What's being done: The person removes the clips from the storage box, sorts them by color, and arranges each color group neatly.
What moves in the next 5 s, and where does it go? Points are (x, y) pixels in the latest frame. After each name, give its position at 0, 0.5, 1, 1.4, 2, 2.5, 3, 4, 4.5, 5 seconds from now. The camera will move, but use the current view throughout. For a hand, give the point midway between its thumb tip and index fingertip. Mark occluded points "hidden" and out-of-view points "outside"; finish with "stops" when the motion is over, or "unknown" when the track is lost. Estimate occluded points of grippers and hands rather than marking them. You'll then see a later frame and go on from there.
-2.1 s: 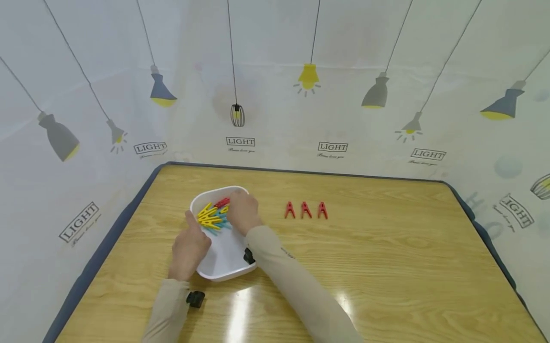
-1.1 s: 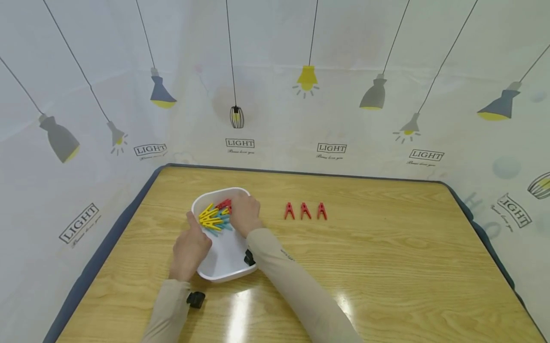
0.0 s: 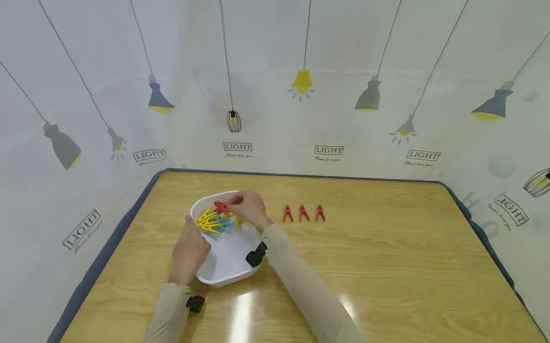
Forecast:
red clothes clip: (222, 207) (232, 204) (250, 203) (266, 202) (289, 200) (309, 199) (326, 202) (334, 211) stops
right hand: (230, 205) (241, 203) (257, 201) (271, 201) (295, 200) (313, 200) (328, 204) (337, 211) (336, 212) (337, 203)

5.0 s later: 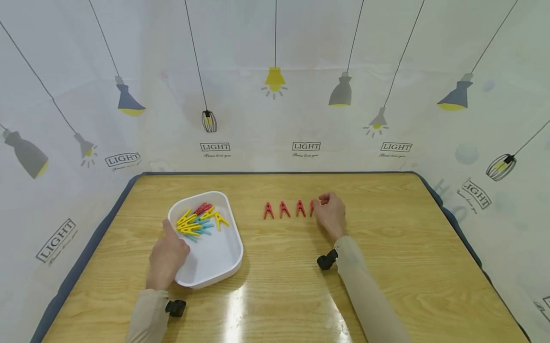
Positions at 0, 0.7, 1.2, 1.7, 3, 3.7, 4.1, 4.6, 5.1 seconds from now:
right hand: (316, 198) (298, 191) (279, 183) (259, 187) (213, 192) (200, 203) (208, 208) stops

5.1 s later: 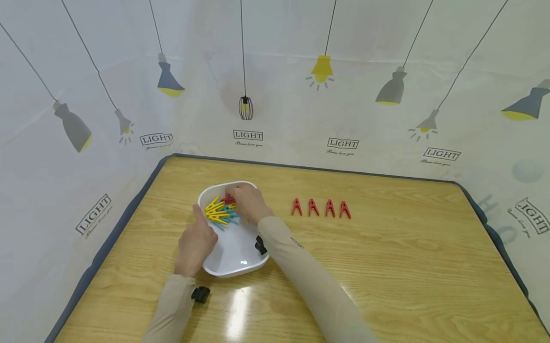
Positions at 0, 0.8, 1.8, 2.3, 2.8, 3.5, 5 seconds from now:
red clothes clip: (229, 199) (230, 198) (226, 189) (237, 185) (251, 186) (273, 189) (320, 197)
right hand: (236, 201) (237, 193) (238, 187) (249, 183) (262, 185) (282, 189) (326, 198)

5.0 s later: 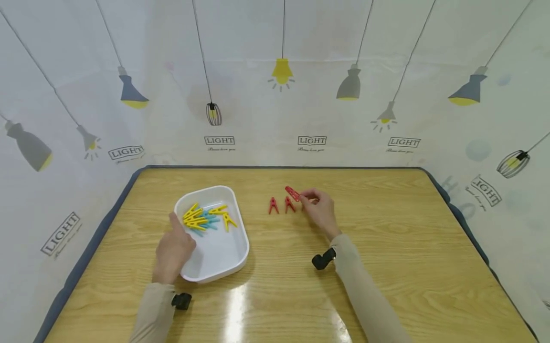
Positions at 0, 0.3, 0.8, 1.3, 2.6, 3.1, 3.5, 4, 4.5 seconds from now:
red clothes clip: (293, 193) (304, 194) (325, 198) (334, 200) stops
right hand: (299, 195) (310, 195) (329, 200) (338, 202) (332, 192) (304, 179) (278, 178) (255, 183) (231, 188)

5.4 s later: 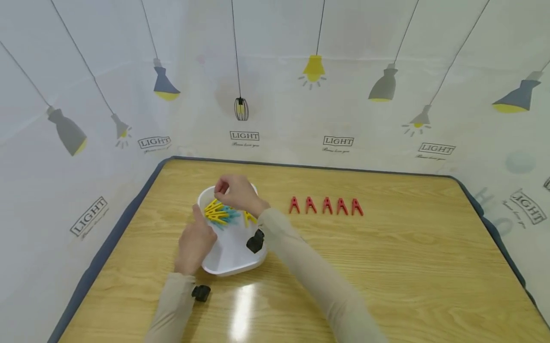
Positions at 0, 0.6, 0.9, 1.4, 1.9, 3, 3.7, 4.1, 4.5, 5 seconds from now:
yellow clothes clip: (217, 216) (217, 216) (220, 217) (220, 217) (217, 215) (233, 192) (258, 195) (277, 200) (289, 209) (299, 220)
right hand: (221, 194) (225, 207) (233, 212) (232, 214) (229, 213) (244, 193) (268, 196) (285, 202) (297, 212) (304, 223)

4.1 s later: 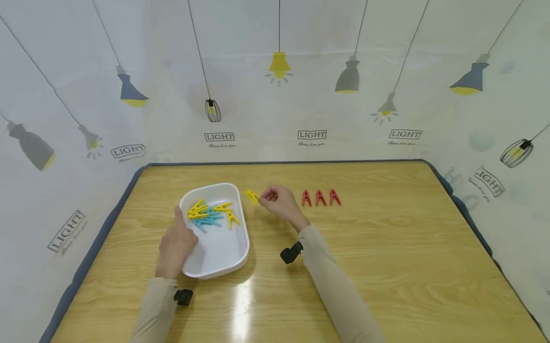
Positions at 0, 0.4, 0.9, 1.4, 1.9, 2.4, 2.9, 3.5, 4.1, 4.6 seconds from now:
yellow clothes clip: (253, 197) (267, 205) (278, 216) stops
right hand: (262, 199) (275, 208) (284, 218) (281, 219) (282, 213) (260, 189) (223, 193) (205, 200) (205, 205) (207, 207)

